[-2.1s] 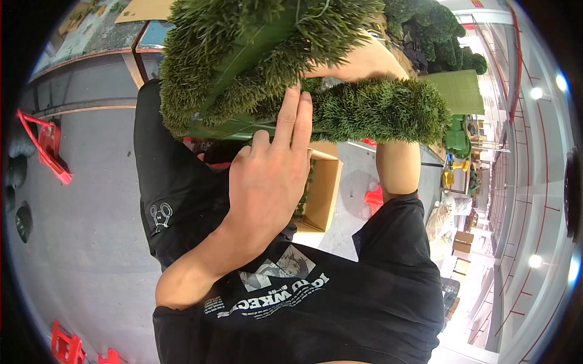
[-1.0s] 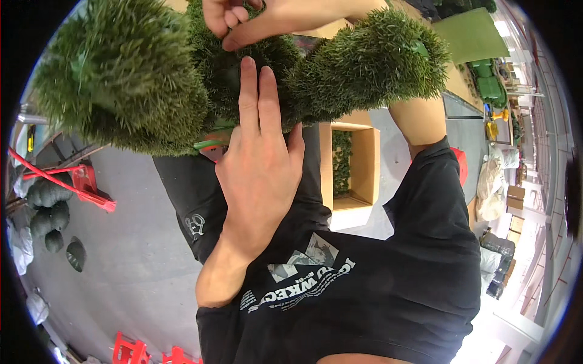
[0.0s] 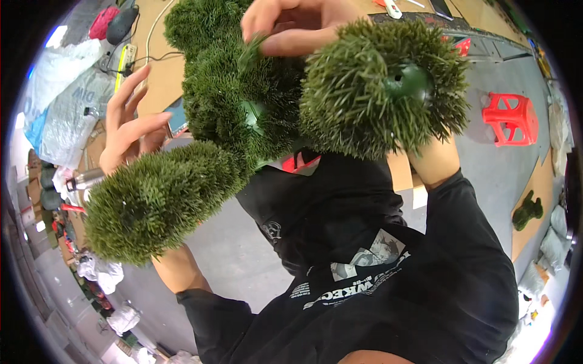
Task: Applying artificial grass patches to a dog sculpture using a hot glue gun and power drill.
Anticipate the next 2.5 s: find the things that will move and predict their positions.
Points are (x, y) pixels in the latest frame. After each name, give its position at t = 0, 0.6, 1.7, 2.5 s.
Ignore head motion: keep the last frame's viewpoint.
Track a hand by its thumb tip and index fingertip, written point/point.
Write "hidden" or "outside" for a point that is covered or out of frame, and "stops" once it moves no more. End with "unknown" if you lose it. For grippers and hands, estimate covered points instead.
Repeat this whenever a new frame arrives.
grass-covered dog sculpture: (251, 105) (248, 102) (233, 112) (245, 90)
left hand: (167, 128)/(163, 112) (223, 145)/(237, 117) (213, 133)/(229, 120) (211, 137)/(216, 123)
right hand: (270, 46)/(265, 37) (378, 129)/(385, 126) (356, 170)/(362, 162) (398, 89)/(392, 80)

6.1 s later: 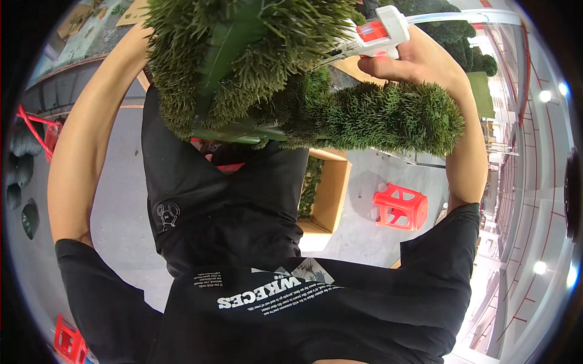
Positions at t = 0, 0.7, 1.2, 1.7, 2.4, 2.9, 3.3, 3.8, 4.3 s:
grass-covered dog sculpture: hidden hidden hidden hidden (285, 72) (289, 72) (288, 73) (272, 81) (265, 80)
white hot glue gun: (375, 35) (375, 33) (374, 25) (438, 43) (369, 74) (375, 81) stops
small artificial grass tuft: hidden hidden hidden hidden hidden (422, 72) (436, 58) hidden hidden
right hand: (367, 67)/(365, 53) (364, 64)/(363, 48) (367, 60)/(356, 43) (438, 73)/(424, 71) (368, 76)/(363, 85) (421, 76)/(421, 64) (438, 65)/(434, 41) (307, 72)/(294, 57) (291, 60)/(290, 52)

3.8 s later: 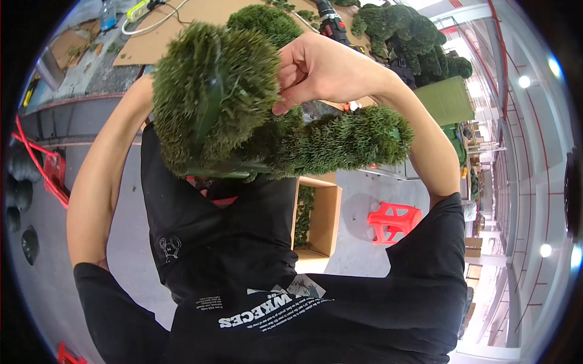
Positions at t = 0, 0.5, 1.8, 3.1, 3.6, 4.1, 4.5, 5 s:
grass-covered dog sculpture: (255, 123) (249, 122) (255, 121) (259, 121) (246, 122) (251, 117) (252, 109) (193, 121)
left hand: (246, 107)/(245, 97) (236, 111)/(242, 100) (207, 89)/(210, 79) (159, 101)/(160, 94) (193, 100)/(196, 91) (215, 112)/(239, 106) (205, 127)/(228, 130) (202, 121)/(231, 120)
right hand: (283, 112)/(271, 99) (270, 102)/(268, 95) (299, 82)/(291, 71) (276, 104)/(278, 93) (263, 105)/(258, 95) (266, 83)/(291, 94) (372, 28)/(376, 38) (325, 29)/(329, 35)

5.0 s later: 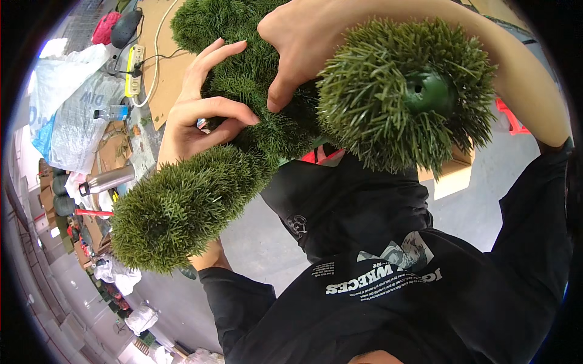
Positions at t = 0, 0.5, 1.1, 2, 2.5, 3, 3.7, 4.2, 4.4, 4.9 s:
grass-covered dog sculpture: (264, 105) (272, 100) (267, 104) (264, 96) (267, 93) (268, 98) (269, 90) stops
left hand: (241, 138)/(258, 127) (244, 125)/(262, 113) (242, 128)/(256, 118) (230, 109)/(239, 82) (336, 247)/(326, 221) (338, 185)/(316, 151) (349, 179)/(317, 141) (337, 154)/(313, 110) (341, 154)/(314, 112) (340, 152)/(296, 111)
right hand: outside outside (276, 107)/(314, 75) (313, 99)/(318, 45) (306, 86)/(315, 38) (306, 76)/(318, 33) (313, 86)/(321, 38) (314, 85)/(317, 42) unknown

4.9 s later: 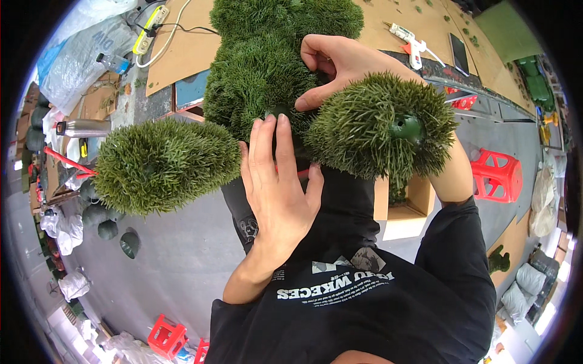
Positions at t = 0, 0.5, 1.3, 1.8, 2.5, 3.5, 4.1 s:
grass-covered dog sculpture: (260, 91) (257, 94) (263, 88) (278, 81) (273, 88) (253, 98) (263, 95)
black and red cordless drill: hidden hidden hidden outside outside (322, 17) (326, 36)
left hand: (307, 167)/(280, 119) (317, 165)/(298, 117) (317, 163)/(302, 114) (313, 160)/(296, 126) (315, 165)/(306, 114) stops
right hand: (301, 105)/(319, 66) (300, 99)/(325, 63) (288, 80)/(329, 64) (426, 46)/(423, 57) outside (330, 225)/(322, 138) (325, 209)/(333, 126)

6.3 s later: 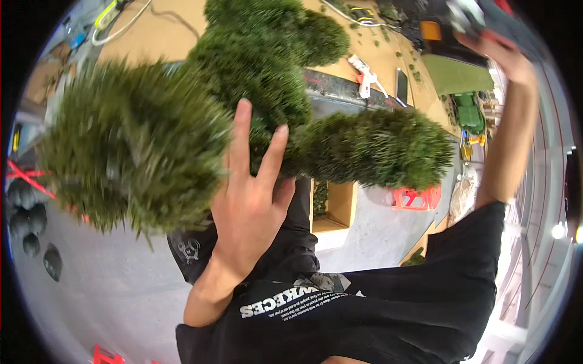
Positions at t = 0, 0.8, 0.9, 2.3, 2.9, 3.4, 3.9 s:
grass-covered dog sculpture: (251, 105) (248, 99) (244, 101) (237, 122) (243, 119) (246, 115) (251, 97)
black and red cordless drill: (474, 25) (347, 23) (347, 23) (343, 4) stops
left hand: (280, 184)/(287, 131) (270, 186)/(279, 136) (270, 185)/(279, 135) (278, 184)/(281, 138) (280, 184)/(282, 137) (274, 184)/(277, 136) (271, 182)/(270, 135)
right hand: (450, 19)/(449, 22) (318, 11)/(323, 11) (319, 14)/(323, 13) (268, 111)/(255, 99) (270, 114)/(263, 100) (338, 66)/(343, 61) (336, 162)/(336, 155)

